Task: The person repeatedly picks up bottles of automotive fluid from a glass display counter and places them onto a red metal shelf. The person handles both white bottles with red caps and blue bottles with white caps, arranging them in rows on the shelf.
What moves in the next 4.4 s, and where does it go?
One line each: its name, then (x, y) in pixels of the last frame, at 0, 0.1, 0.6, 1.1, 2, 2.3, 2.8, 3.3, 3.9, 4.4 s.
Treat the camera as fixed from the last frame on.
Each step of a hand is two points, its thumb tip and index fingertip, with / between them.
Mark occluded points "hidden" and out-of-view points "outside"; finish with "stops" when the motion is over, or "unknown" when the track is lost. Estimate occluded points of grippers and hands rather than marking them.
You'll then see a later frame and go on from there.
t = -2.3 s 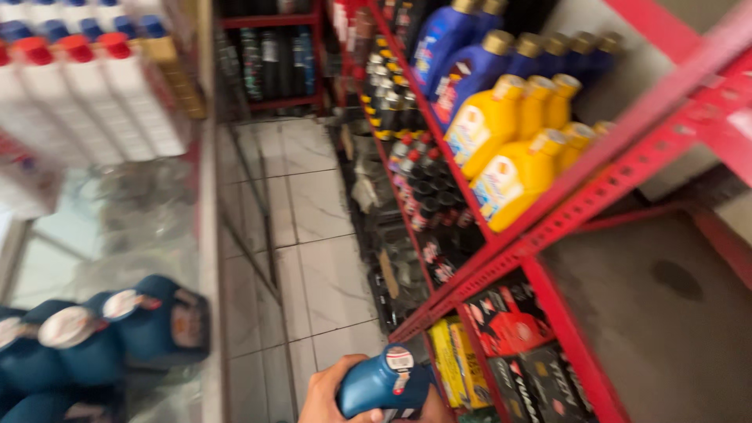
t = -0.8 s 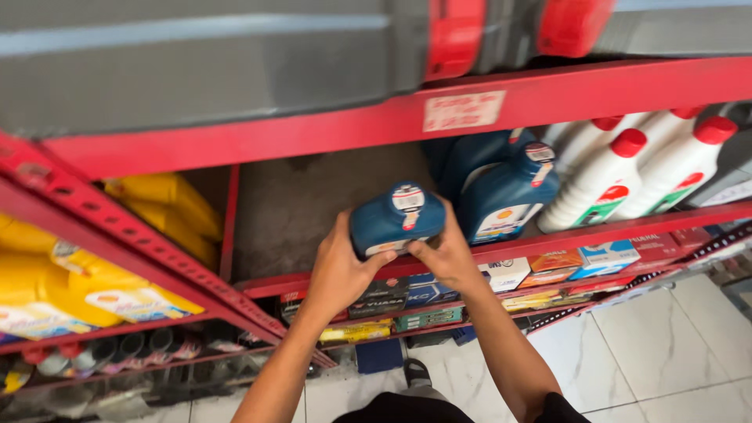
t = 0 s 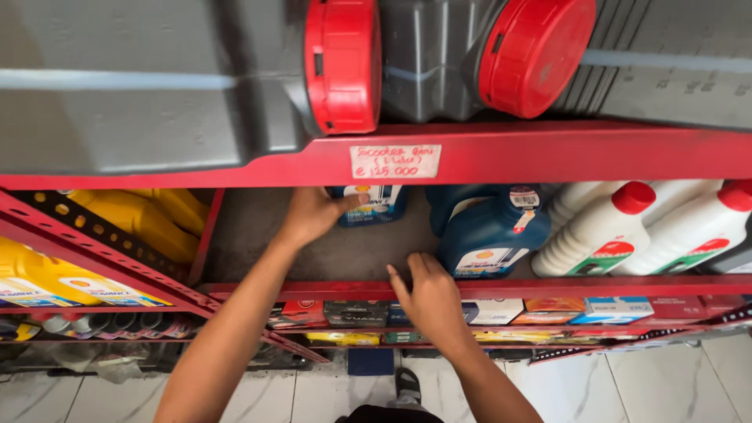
left hand: (365, 200)/(352, 169) (365, 193)/(357, 174) (350, 187)/(352, 180) (349, 157)/(343, 142) (352, 172)/(329, 139) outside/(247, 389) outside outside outside outside
right hand: (391, 270)/(410, 269) (393, 272)/(410, 267) (397, 271)/(411, 265) (398, 265)/(411, 260) (373, 274)/(382, 263) (309, 411)/(305, 401) outside outside outside outside

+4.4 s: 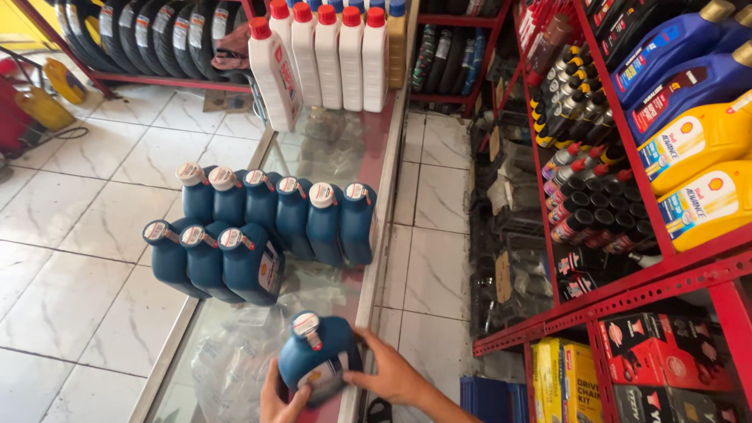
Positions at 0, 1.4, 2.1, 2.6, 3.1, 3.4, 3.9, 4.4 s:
dark blue oil bottle: (320, 356) outside outside hidden hidden hidden hidden hidden
left hand: (308, 386)/(294, 354) outside outside outside outside outside outside outside
right hand: (346, 379)/(350, 326) outside outside outside outside outside outside outside

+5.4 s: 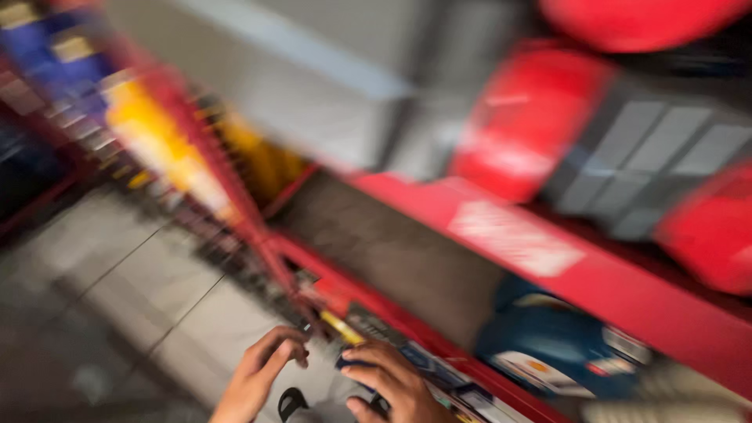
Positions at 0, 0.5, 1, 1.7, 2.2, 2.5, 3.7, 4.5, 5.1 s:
dark blue oil bottle: hidden outside outside outside outside outside (476, 258) (487, 218) (478, 211)
left hand: (289, 346)/(303, 343) outside/(168, 421) outside outside outside outside (450, 289)/(450, 219) (497, 238)/(515, 187) (494, 248)/(491, 211)
right hand: (352, 396)/(353, 368) (296, 400)/(289, 389) outside outside outside outside (471, 299)/(523, 272) (486, 263)/(554, 255) (473, 267)/(530, 250)

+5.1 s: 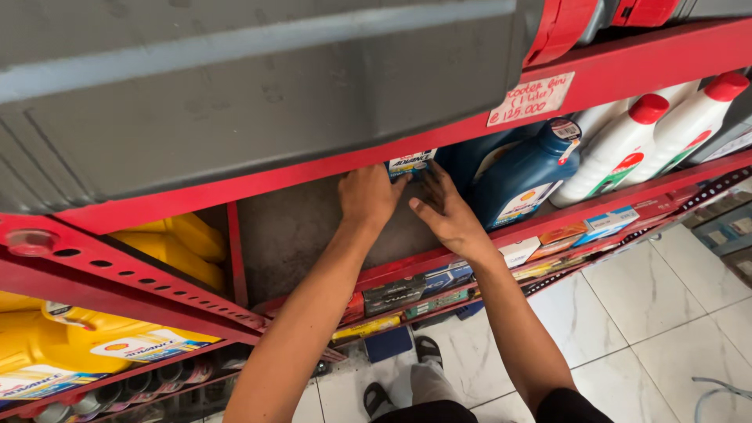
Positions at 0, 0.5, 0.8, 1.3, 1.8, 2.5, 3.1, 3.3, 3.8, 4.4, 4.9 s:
dark blue oil bottle: (411, 162) (402, 159) (364, 166) stops
left hand: (409, 179)/(384, 155) (400, 174)/(365, 156) (375, 175)/(336, 148) (332, 326)/(318, 320) outside outside outside outside outside outside outside
right hand: (414, 203)/(430, 161) (399, 205)/(423, 157) (380, 204)/(403, 152) (363, 259)/(357, 221) outside outside outside outside outside outside outside

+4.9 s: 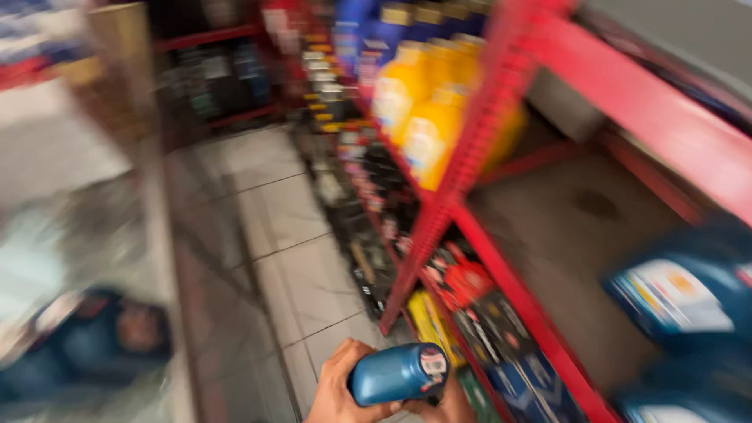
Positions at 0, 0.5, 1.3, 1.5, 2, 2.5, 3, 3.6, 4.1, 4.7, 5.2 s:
dark blue oil bottle: (397, 374) (563, 368) (738, 326) (711, 323) (704, 325) (660, 281) stops
dark blue oil bottle: (117, 331) (117, 331) (117, 331) (117, 331) (117, 331) (117, 331) (117, 331) (117, 331) (120, 338) (251, 342) (367, 315)
left hand: (394, 405)/(380, 359) (519, 367)/(522, 331) (700, 332)/(718, 258) (675, 331)/(659, 268) (655, 326)/(636, 274) (609, 282)/(610, 216) (294, 332)/(253, 295) outside outside (251, 367)/(198, 351) (341, 342)/(336, 287)
right hand: (404, 398)/(414, 352) (552, 390)/(610, 383) (644, 352)/outside (622, 346)/(701, 346) (616, 343)/(678, 335) (540, 409)/(539, 396) (410, 400)/(404, 390) (271, 369)/(263, 360) (44, 353)/(45, 317) (201, 342)/(211, 316) (364, 342)/(409, 282)

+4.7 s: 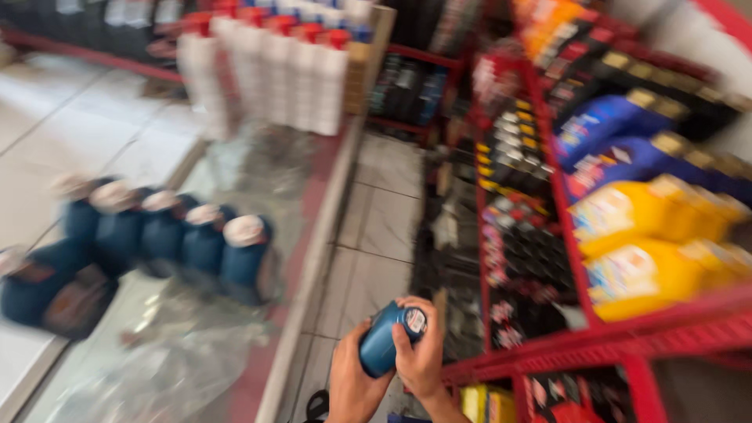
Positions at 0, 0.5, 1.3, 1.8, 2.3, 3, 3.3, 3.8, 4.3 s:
dark blue oil bottle: (390, 337) (522, 396) outside outside outside outside outside outside outside
left hand: (396, 364)/(366, 321) (529, 422)/(528, 361) outside outside outside outside outside outside (505, 405)/(511, 367)
right hand: (394, 323)/(406, 306) outside/(603, 408) outside outside outside outside outside outside outside

